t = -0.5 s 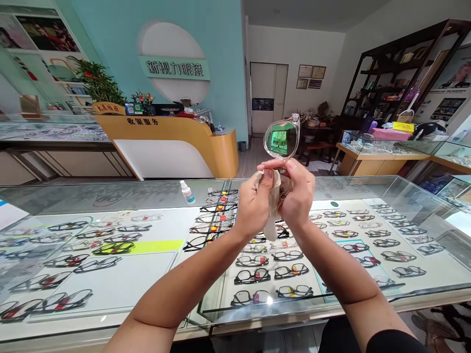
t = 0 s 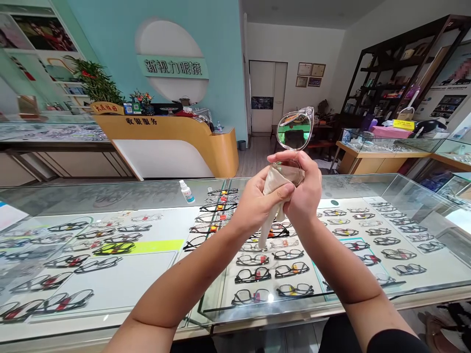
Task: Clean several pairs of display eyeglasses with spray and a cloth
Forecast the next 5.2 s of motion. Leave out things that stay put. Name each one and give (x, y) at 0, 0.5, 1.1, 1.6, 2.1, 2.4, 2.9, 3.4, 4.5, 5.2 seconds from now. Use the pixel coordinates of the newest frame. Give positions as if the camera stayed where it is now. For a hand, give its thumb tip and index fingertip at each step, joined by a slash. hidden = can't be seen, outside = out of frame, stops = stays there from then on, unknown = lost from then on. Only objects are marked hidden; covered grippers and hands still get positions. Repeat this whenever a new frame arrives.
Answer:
clear-framed eyeglasses: (291, 152) (284, 156) (279, 160) (268, 158) (280, 153) (267, 158) (284, 147) (280, 169) (255, 137) (257, 136)
beige cleaning cloth: (276, 191) (272, 185) (269, 200) (261, 184) (265, 198) (258, 185) (248, 184) (217, 167) (198, 164) (210, 164)
left hand: (301, 187)/(293, 171) (297, 183)/(282, 166) (281, 170)/(284, 172) (288, 174)/(274, 165) (288, 176)/(282, 170) (279, 167)/(271, 170) (243, 142)/(245, 160) (258, 184)/(237, 145) (243, 157)/(211, 127) (243, 152)/(224, 126)
right hand: (301, 151)/(277, 160) (294, 154)/(271, 163) (287, 159)/(266, 173) (277, 155)/(257, 164) (287, 147)/(266, 157) (274, 156)/(252, 164) (300, 136)/(273, 158) (279, 162)/(275, 187) (275, 161)/(295, 115) (277, 156)/(289, 120)

